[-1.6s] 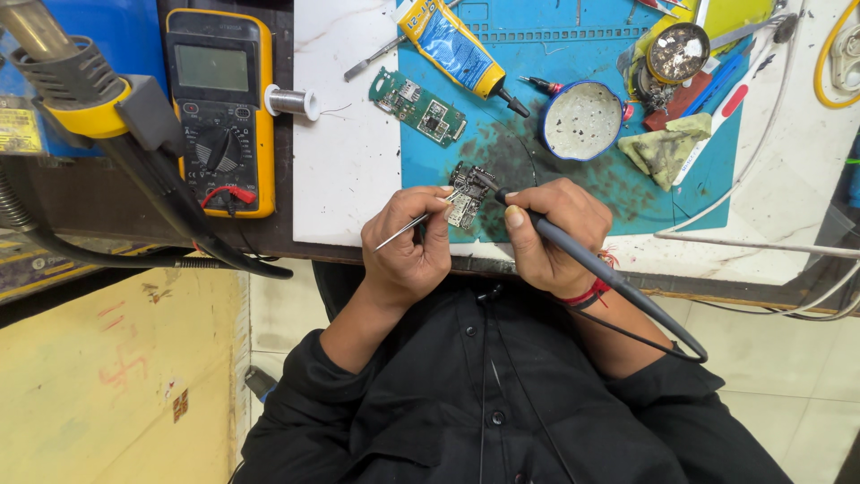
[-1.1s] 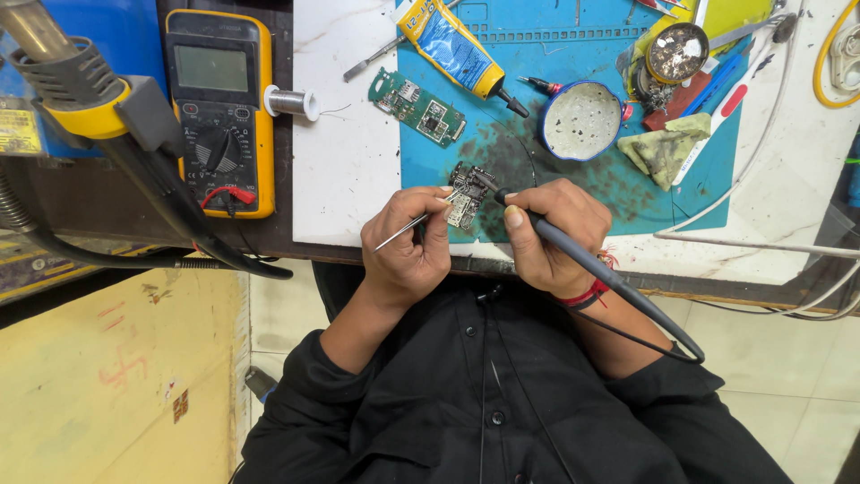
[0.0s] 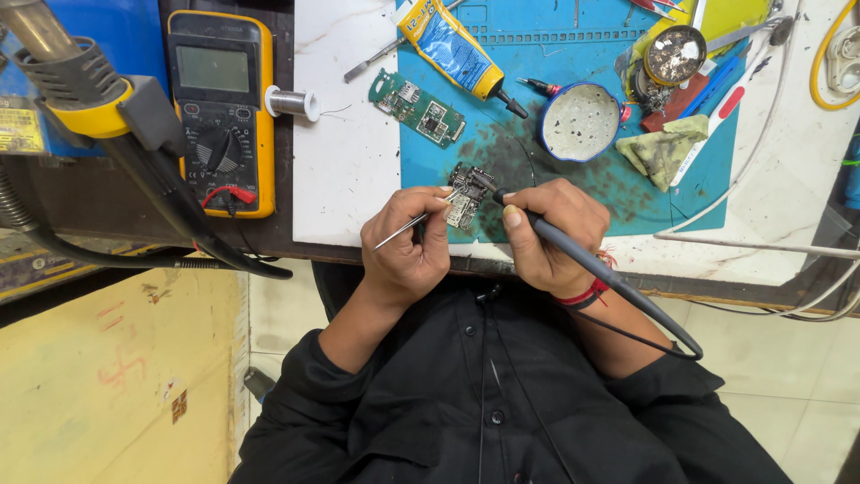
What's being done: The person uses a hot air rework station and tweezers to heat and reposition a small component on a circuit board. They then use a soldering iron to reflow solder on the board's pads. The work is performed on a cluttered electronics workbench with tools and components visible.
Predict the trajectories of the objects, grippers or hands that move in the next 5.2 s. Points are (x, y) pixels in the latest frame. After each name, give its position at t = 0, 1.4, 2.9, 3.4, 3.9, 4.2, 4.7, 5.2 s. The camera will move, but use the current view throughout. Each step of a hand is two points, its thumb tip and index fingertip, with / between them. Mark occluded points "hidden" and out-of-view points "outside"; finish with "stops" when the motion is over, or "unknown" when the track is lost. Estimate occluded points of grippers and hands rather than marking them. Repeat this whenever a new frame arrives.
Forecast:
soldering iron with gray handle: (548, 231) (515, 228) (567, 224) (553, 231) stops
right hand: (509, 203)/(513, 198) (496, 201)/(489, 183) (533, 201)/(541, 191) (520, 211)/(526, 207) stops

